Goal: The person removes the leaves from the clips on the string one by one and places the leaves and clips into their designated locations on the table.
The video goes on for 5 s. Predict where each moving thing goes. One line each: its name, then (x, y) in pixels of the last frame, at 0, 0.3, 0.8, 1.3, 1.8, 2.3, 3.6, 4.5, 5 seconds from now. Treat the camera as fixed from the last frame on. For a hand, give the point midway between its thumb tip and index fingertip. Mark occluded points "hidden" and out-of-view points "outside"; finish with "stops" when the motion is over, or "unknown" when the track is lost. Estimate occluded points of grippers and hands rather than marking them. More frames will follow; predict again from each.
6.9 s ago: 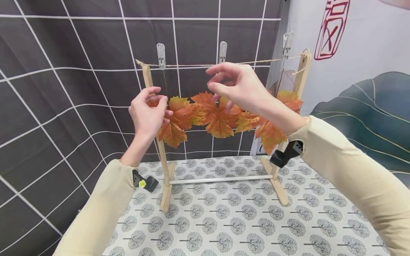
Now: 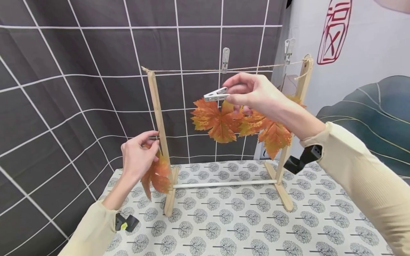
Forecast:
orange maple leaf: (158, 176) (155, 182) (151, 194) (149, 205) (146, 214) (143, 225) (146, 237) stops
white clothespin: (216, 95) (227, 105) (243, 124) (254, 145) (270, 159) (283, 173) (295, 197) (299, 212) (299, 215)
left hand: (159, 137) (158, 146) (159, 159) (160, 170) (161, 179) (162, 191) (169, 206) (175, 213) (175, 215)
right hand: (230, 92) (240, 103) (254, 123) (265, 145) (281, 161) (294, 177) (306, 200) (309, 214) (308, 216)

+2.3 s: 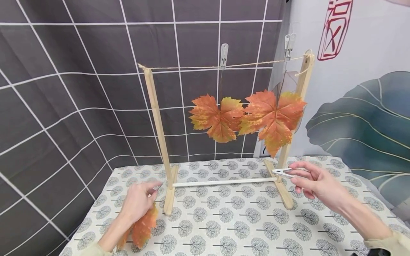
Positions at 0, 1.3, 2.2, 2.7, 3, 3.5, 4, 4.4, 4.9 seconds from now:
orange maple leaf: (142, 226) (145, 237) (145, 238) (145, 238) (144, 238) (143, 238) (143, 239) (143, 239) (149, 236)
white clothespin: (283, 172) (295, 195) (300, 210) (300, 213) (300, 213) (300, 214) (300, 214) stops
left hand: (161, 190) (168, 205) (174, 213) (174, 215) (174, 216) (174, 219) (173, 220) (174, 220) (175, 211)
right hand: (294, 176) (307, 198) (310, 212) (308, 214) stops

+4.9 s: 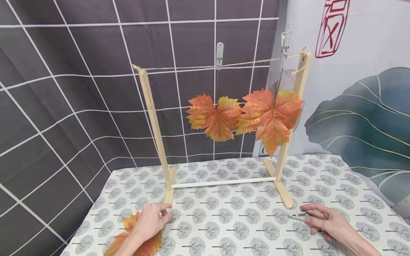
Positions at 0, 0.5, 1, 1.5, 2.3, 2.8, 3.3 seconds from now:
left hand: (173, 212) (180, 191) (184, 159) (188, 141) (201, 110) (209, 97) (208, 87)
right hand: (306, 214) (307, 192) (294, 161) (285, 126) (259, 78) (246, 63) (237, 48)

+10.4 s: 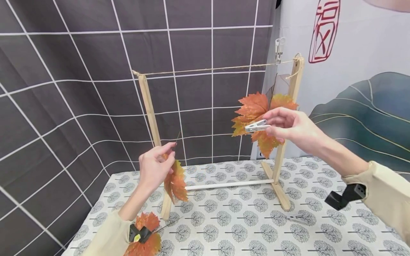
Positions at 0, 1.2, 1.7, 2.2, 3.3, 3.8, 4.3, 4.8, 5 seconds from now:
orange maple leaf: (175, 181) (153, 209) (143, 224) (137, 233) (138, 240) stops
white clothespin: (257, 127) (279, 168) (284, 182) (287, 195) (287, 216) (285, 222) (285, 225) stops
left hand: (176, 149) (168, 175) (164, 185) (160, 194) (161, 208) (164, 212) (166, 216) stops
right hand: (268, 126) (290, 171) (296, 185) (298, 197) (296, 217) (296, 223) (293, 227) stops

